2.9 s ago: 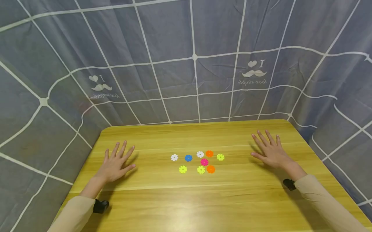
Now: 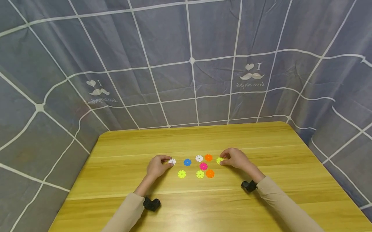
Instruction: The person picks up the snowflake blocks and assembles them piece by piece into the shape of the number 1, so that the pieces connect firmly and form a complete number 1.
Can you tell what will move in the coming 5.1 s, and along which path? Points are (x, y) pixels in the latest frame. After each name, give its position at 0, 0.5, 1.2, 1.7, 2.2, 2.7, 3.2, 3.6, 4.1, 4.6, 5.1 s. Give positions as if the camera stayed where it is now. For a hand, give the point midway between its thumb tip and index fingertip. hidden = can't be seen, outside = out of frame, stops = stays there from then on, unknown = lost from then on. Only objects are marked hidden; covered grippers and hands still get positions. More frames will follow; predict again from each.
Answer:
white snowflake block: (172, 162) (172, 161) (172, 160) (175, 156) (181, 156) (184, 155) (189, 154) (192, 153) stops
yellow snowflake block: (220, 160) (221, 161) (220, 157) (216, 154) (210, 151) (205, 150) (201, 149) (199, 150) stops
left hand: (171, 162) (170, 161) (170, 160) (173, 155) (179, 155) (182, 154) (187, 152) (189, 151) (189, 151) stops
right hand: (219, 161) (220, 162) (219, 157) (215, 154) (210, 151) (205, 149) (200, 148) (199, 148) (198, 149) (199, 150) (200, 152)

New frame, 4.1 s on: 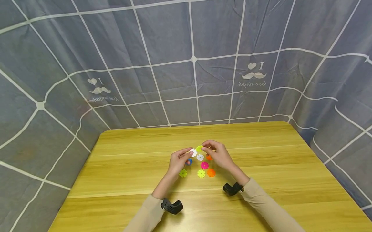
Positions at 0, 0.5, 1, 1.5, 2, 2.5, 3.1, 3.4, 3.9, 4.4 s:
right hand: (200, 148) (200, 149) (201, 151) (201, 150) (200, 148) (200, 148) (198, 150) (198, 150) (202, 150) (207, 160)

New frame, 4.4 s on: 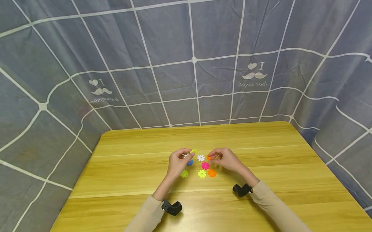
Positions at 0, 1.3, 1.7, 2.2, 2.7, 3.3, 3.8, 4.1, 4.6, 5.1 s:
orange snowflake block: (212, 173) (212, 172) (212, 171) (212, 168) (208, 156) (205, 149) stops
right hand: (207, 161) (210, 174) (210, 172) (210, 167) (207, 156) (204, 148) stops

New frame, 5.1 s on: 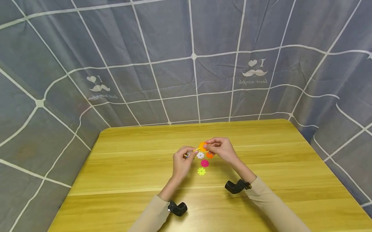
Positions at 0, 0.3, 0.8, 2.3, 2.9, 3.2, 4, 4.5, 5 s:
yellow snowflake block: (196, 150) (196, 150) (196, 150) (193, 151) (192, 152) (192, 152) (191, 153) (190, 154) (187, 154)
orange snowflake block: (203, 147) (203, 147) (203, 147) (200, 148) (198, 148) (197, 148) (198, 149) (197, 149) (193, 151)

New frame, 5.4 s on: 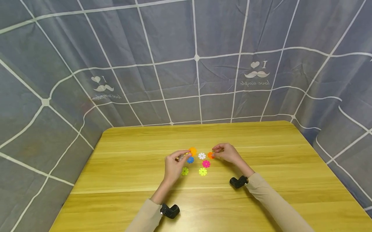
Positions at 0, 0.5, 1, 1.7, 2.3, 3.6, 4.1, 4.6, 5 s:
orange snowflake block: (211, 155) (211, 155) (212, 155) (210, 152) (205, 144) (202, 146) stops
right hand: (211, 153) (210, 155) (211, 155) (209, 151) (204, 144) (201, 146) (199, 147) (201, 148) (203, 148)

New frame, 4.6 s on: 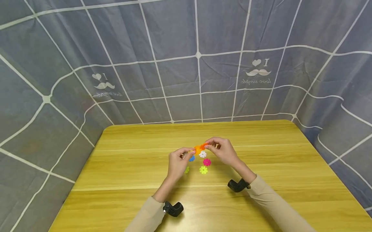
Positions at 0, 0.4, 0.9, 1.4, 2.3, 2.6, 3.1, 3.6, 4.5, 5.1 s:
orange snowflake block: (197, 150) (199, 150) (198, 151) (197, 151) (196, 149) (192, 150) (190, 152) (187, 153) hidden hidden
orange snowflake block: (204, 146) (205, 146) (203, 148) (203, 148) (200, 147) (198, 149) (196, 149) (193, 150) (191, 151) (192, 152)
right hand: (202, 146) (204, 146) (202, 148) (201, 150) (200, 147) (199, 149) (198, 150) (202, 157) (204, 162) (207, 160)

